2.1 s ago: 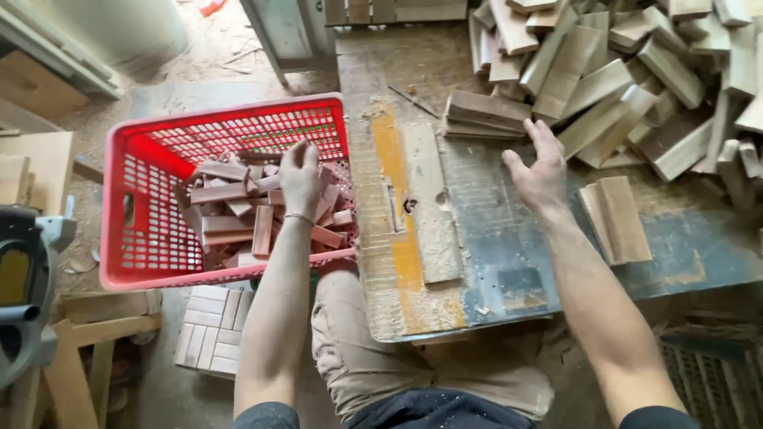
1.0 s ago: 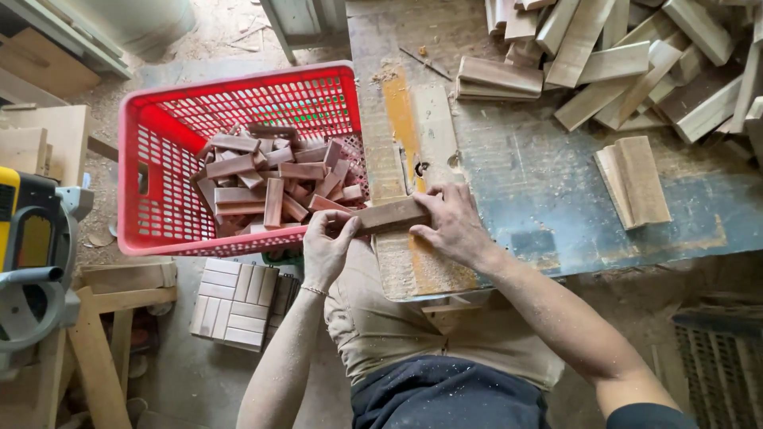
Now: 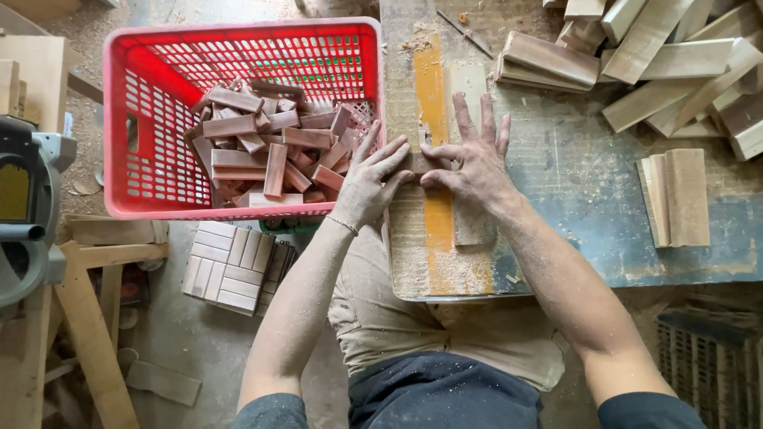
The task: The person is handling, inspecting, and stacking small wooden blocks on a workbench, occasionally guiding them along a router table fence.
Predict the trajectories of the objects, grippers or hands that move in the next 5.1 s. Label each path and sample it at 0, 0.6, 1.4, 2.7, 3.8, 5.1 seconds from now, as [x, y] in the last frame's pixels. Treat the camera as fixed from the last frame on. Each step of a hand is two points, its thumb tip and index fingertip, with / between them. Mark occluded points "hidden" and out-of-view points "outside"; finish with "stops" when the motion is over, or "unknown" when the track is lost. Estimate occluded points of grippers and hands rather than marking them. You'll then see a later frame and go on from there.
brown wooden block: [417, 162] [417, 147] [408, 75] [404, 205] [417, 121] [276, 93]
left hand: [413, 174]/[409, 147] [411, 161]/[409, 134] [412, 87]/[407, 68] [394, 199]/[365, 190] [413, 134]/[408, 109] [253, 126]/[255, 124]
right hand: [417, 180]/[423, 148] [421, 167]/[423, 140] [422, 99]/[433, 51] [423, 228]/[426, 193] [419, 134]/[423, 109] [536, 102]/[531, 81]

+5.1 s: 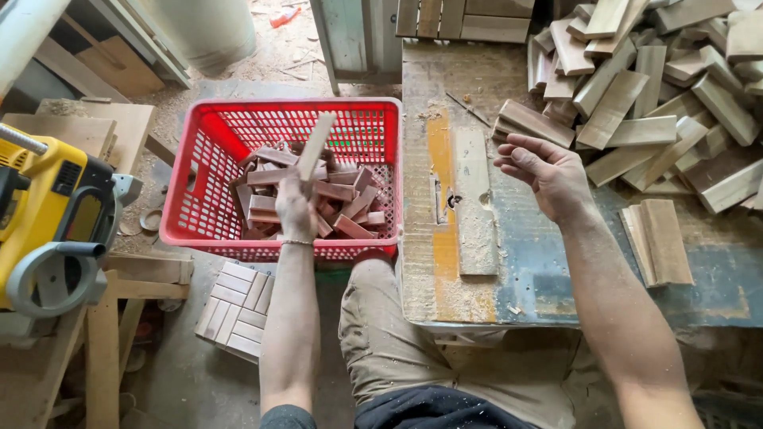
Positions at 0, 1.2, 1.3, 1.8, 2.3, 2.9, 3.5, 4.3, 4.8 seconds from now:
brown wooden block: [315, 147] [276, 205] stops
brown wooden block: [536, 124] [488, 164] [455, 185] [415, 233] [434, 203] [434, 188] [433, 148] [424, 233] [434, 224]
left hand: [294, 169]/[295, 168] [450, 169]/[444, 149] [420, 187]/[408, 169] [397, 227]/[385, 228] [427, 219]/[428, 196] [427, 206]/[426, 184] [425, 159]/[428, 141] [414, 214]/[403, 203] [428, 240]/[426, 218]
right hand: [514, 150]/[511, 136] [518, 182]/[529, 172] [490, 198]/[499, 190] [429, 244]/[439, 219] [434, 215]/[439, 194] [435, 201]/[437, 177] [433, 157]/[436, 139] [433, 252]/[439, 217] [434, 240]/[433, 212]

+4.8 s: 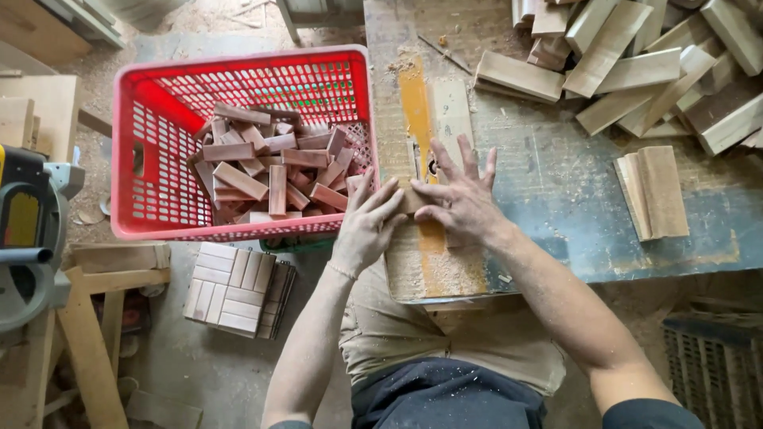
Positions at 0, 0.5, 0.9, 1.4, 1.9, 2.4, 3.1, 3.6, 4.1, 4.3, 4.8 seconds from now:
brown wooden block: [412, 199] [411, 161] [410, 110] [424, 175] [267, 133] stops
pale wooden block: [520, 75] [520, 75] [520, 75] [520, 75] [520, 75] [515, 79] [516, 95] [401, 237] [409, 225] [409, 204] [403, 167]
left hand: [407, 215]/[402, 192] [403, 175]/[399, 152] [394, 124]/[401, 122] [424, 215]/[431, 192] [319, 194]/[303, 184] [352, 229]/[347, 211] [369, 241]/[365, 225] [398, 248]/[371, 211] [410, 241]/[400, 208] [412, 220]/[400, 188] [406, 185]/[396, 153]
right hand: [413, 216]/[411, 183] [407, 169]/[408, 145] [430, 140]/[438, 94] [469, 168]/[469, 150] [518, 124]/[531, 90] [521, 122]/[537, 88] [523, 123]/[533, 102] [427, 247]/[420, 214] [418, 245]/[421, 210] [417, 221]/[417, 187] [409, 185]/[411, 155]

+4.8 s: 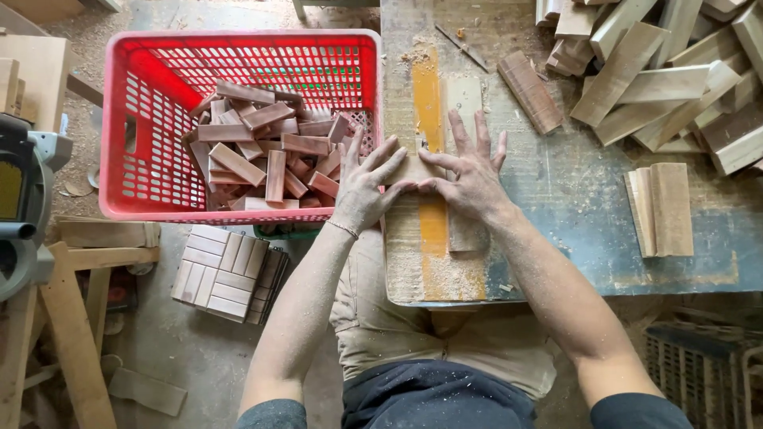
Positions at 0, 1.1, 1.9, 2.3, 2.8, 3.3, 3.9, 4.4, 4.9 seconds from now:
pale wooden block: [412, 167] [415, 97] [423, 94] [392, 213] [421, 196] [419, 152] [414, 98] [415, 93] [384, 142]
left hand: [413, 185]/[405, 151] [414, 113]/[406, 80] [426, 113]/[407, 96] [393, 212]/[363, 204] [412, 209]/[410, 189] [410, 164]/[409, 145] [412, 106]/[407, 87] [408, 109]/[407, 83] [374, 151]/[382, 147]
right hand: [418, 186]/[421, 153] [417, 110]/[418, 84] [431, 149]/[461, 85] [415, 243]/[420, 206] [419, 217]/[425, 182] [420, 168]/[422, 135] [421, 110]/[421, 80] [423, 102]/[422, 72] [490, 156]/[491, 122]

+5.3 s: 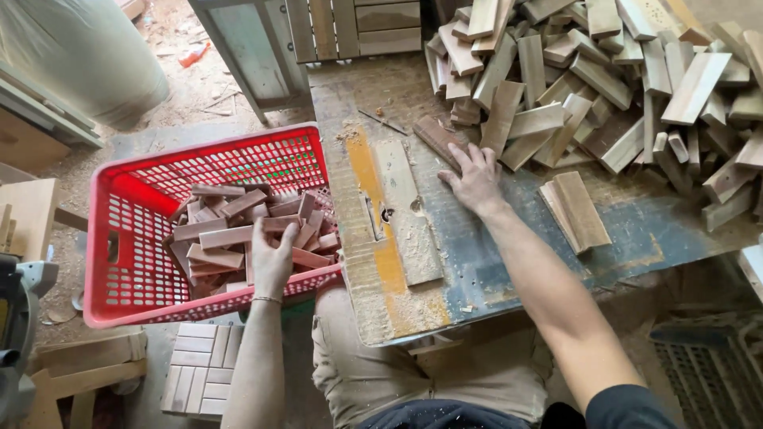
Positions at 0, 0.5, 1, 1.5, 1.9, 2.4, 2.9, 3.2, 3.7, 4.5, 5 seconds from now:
reddish wooden block: [444, 143] [391, 229] [373, 262] [365, 215] [356, 180] [354, 156] [348, 275] [365, 273] [369, 230] [367, 218] [365, 209]
left hand: [290, 229]/[270, 218] [345, 262]/[311, 222] [371, 282]/[363, 259] [362, 229]/[355, 210] [356, 193]/[350, 174] [343, 158]/[347, 150] [336, 270]/[302, 259] [361, 276]/[344, 247] [368, 245]/[363, 222] [365, 232]/[360, 211] [363, 224]/[357, 201]
right hand: [439, 173]/[450, 149] [418, 247]/[411, 222] [376, 284]/[376, 248] [364, 225]/[366, 203] [354, 189]/[355, 166] [364, 168]/[382, 126] [373, 291]/[365, 256] [378, 289]/[374, 255] [371, 244]/[362, 216] [370, 230]/[362, 204] [368, 222]/[360, 198]

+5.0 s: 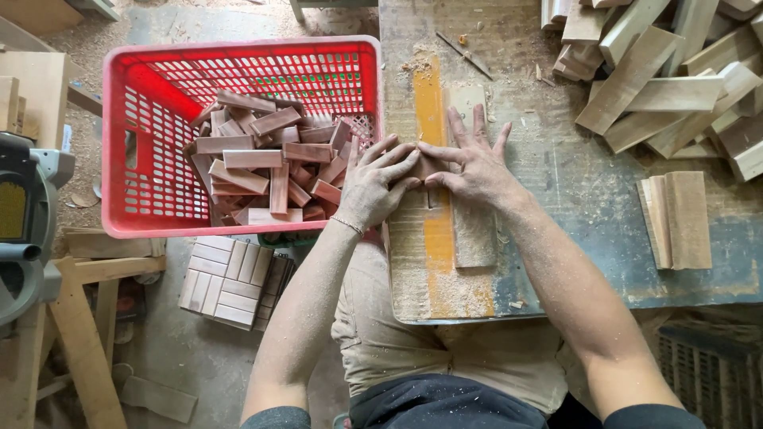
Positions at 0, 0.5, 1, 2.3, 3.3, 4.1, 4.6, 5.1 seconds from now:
reddish wooden block: [424, 164] [423, 122] [408, 154] hidden hidden hidden hidden hidden
tan wooden block: [689, 219] [689, 219] [689, 219] [540, 219] [421, 217] [418, 138] [420, 96] [388, 218]
left hand: [419, 183]/[418, 154] [416, 141]/[416, 112] [403, 133]/[401, 171] [432, 239]/[412, 191] [421, 236]/[414, 198] [421, 159]/[414, 122] [414, 97]/[411, 84] [389, 207]/[353, 183]
right hand: [426, 183]/[421, 150] [420, 140]/[416, 105] [448, 132]/[440, 106] [564, 222]/[554, 208] [430, 238]/[431, 202] [423, 153]/[427, 122] [429, 112]/[428, 83] [420, 260]/[438, 205]

